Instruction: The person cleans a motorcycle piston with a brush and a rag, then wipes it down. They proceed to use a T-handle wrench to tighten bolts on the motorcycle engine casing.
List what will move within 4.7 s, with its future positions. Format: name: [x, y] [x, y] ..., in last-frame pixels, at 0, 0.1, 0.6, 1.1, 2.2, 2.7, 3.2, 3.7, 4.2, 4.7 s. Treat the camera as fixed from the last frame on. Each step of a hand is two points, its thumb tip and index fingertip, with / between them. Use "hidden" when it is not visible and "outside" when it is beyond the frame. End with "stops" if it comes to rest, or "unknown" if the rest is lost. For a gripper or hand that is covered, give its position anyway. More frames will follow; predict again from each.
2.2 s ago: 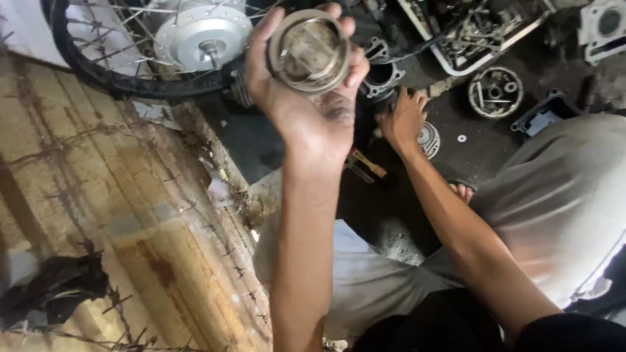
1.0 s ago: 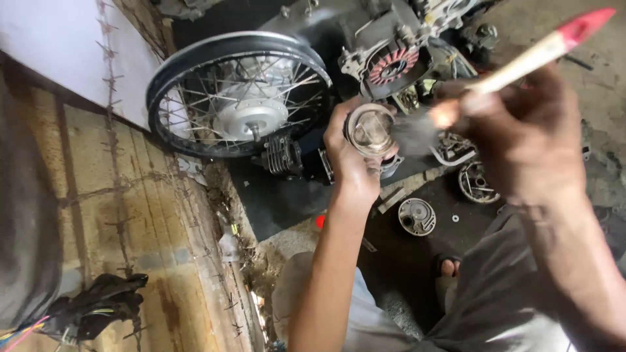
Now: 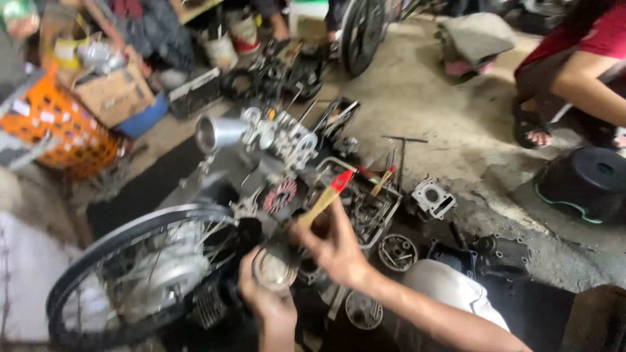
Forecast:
round metal piston: [274, 269] [267, 265] [278, 266] [285, 268] [288, 267] [271, 266] [286, 264] [286, 269] [272, 269] [287, 270]
wooden paintbrush with red tip: [313, 212] [307, 235] [321, 220] [325, 215] [287, 210] [288, 218] [291, 216] [294, 223] [290, 230] [287, 220]
left hand: [253, 256]/[265, 246] [244, 257]/[262, 246] [259, 255]/[273, 245] [269, 257]/[279, 246] [267, 249]/[283, 243] [248, 259]/[260, 248] [264, 248]/[280, 245] [263, 253]/[282, 249] [249, 256]/[266, 249] [265, 256]/[278, 250]
right hand: [296, 233]/[308, 189] [287, 268]/[291, 224] [296, 249]/[303, 220] [301, 238]/[307, 217] [285, 237]/[290, 214] [280, 245]/[288, 226] [282, 245]/[287, 226] [281, 259]/[282, 237] [279, 269]/[280, 250] [277, 245]/[285, 224]

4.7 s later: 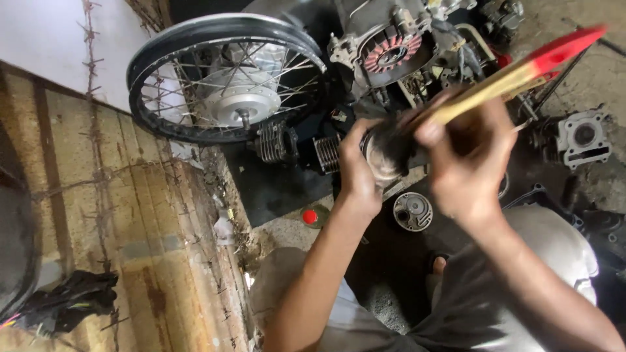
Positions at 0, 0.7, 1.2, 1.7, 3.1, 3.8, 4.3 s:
round metal piston: [384, 153] [384, 157] [365, 141] [372, 143] [364, 141] [327, 114] [336, 132]
wooden paintbrush with red tip: [481, 94] [481, 96] [461, 114] [465, 115] [456, 130] [372, 190] [354, 217]
left hand: [366, 126]/[385, 126] [367, 125]/[389, 130] [346, 114]/[368, 116] [356, 112]/[378, 119] [342, 117]/[365, 114] [297, 99]/[310, 81] [308, 114]/[341, 99]
right hand: [413, 123]/[435, 99] [416, 127]/[429, 106] [394, 152]/[409, 130] [396, 152]/[415, 121] [397, 166]/[406, 145] [377, 215]/[375, 210] [398, 183]/[403, 175]

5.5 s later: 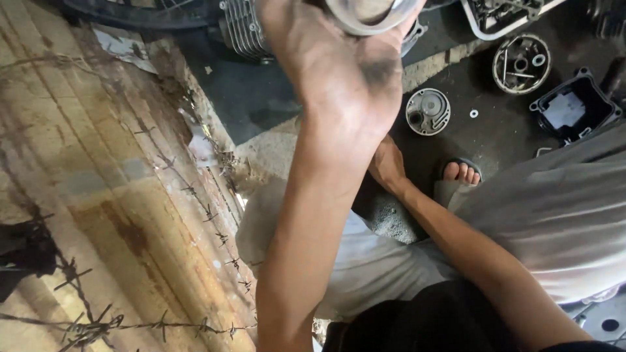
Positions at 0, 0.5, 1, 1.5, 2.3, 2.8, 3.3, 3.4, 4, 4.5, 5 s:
right hand: [351, 158]/[358, 146] [376, 111]/[391, 93] [374, 143]/[379, 130] [396, 119]/[402, 110] outside outside outside outside outside outside outside

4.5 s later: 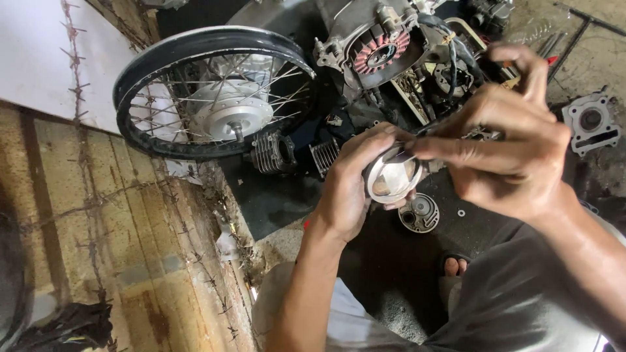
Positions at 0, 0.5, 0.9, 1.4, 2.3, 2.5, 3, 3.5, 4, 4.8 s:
round metal piston: [393, 174] [389, 177] [386, 172] [368, 165] [355, 178] [353, 181] [360, 185] [384, 175] stops
thin metal scraper blade: [402, 153] [399, 158] [409, 151] [415, 157] [392, 167] [389, 170] [389, 176] [395, 176] [385, 191] [388, 195]
left hand: [385, 139]/[411, 146] [384, 141]/[412, 148] [376, 138]/[408, 141] [348, 132]/[387, 136] [326, 179]/[352, 140] [327, 183]/[350, 144] [333, 188]/[355, 146] [355, 162]/[392, 141] [356, 157]/[392, 139] [359, 157]/[393, 138]
right hand: [443, 142]/[421, 151] [438, 158]/[418, 157] [443, 149]/[421, 151] [437, 153]/[432, 152] [407, 190]/[406, 167] [405, 196]/[407, 174] [406, 202]/[405, 180] [410, 191]/[412, 174] [405, 200]/[400, 186] [415, 188]/[408, 186]

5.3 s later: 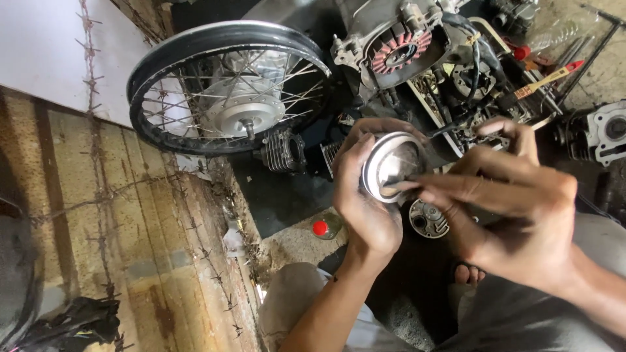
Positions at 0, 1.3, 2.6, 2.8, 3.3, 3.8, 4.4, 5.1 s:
round metal piston: [393, 166] [370, 169] [372, 166] [374, 165] [389, 167] [392, 169] [394, 169] [401, 181]
thin metal scraper blade: [401, 187] [415, 172] [391, 198] [386, 197] [393, 203] [399, 198] [403, 196] [415, 172]
left hand: [365, 150]/[401, 131] [346, 142]/[378, 134] [350, 145]/[384, 133] [354, 141]/[389, 137] [374, 135]/[401, 142] [378, 137]/[404, 139] [379, 135]/[404, 138] [389, 144]/[423, 157]
right hand: [431, 202]/[421, 195] [435, 190]/[439, 174] [421, 209]/[419, 200] [421, 202]/[419, 198] [443, 209]/[417, 204] [453, 200]/[422, 196] [450, 195]/[421, 193] [438, 173]/[437, 167]

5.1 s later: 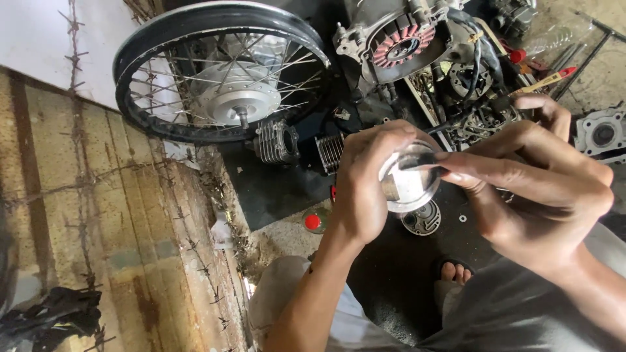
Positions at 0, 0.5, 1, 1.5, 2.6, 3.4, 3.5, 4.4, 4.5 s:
thin metal scraper blade: [423, 167] [418, 177] [420, 183] [413, 188] [410, 183] [415, 175] [408, 187] [415, 173] [413, 182]
left hand: [400, 138]/[432, 152] [397, 140]/[427, 158] [400, 144]/[431, 160] [396, 143]/[427, 159] [394, 143]/[425, 156] [400, 146]/[422, 168] [398, 148]/[423, 169] [392, 144]/[423, 157] [394, 144]/[425, 160]
right hand: [446, 169]/[446, 164] [462, 181]/[438, 178] [467, 182]/[442, 181] [465, 188]/[436, 187] [463, 190]/[426, 190] [466, 183]/[433, 176] [464, 186]/[427, 185] [466, 180]/[436, 184] [467, 179]/[437, 184]

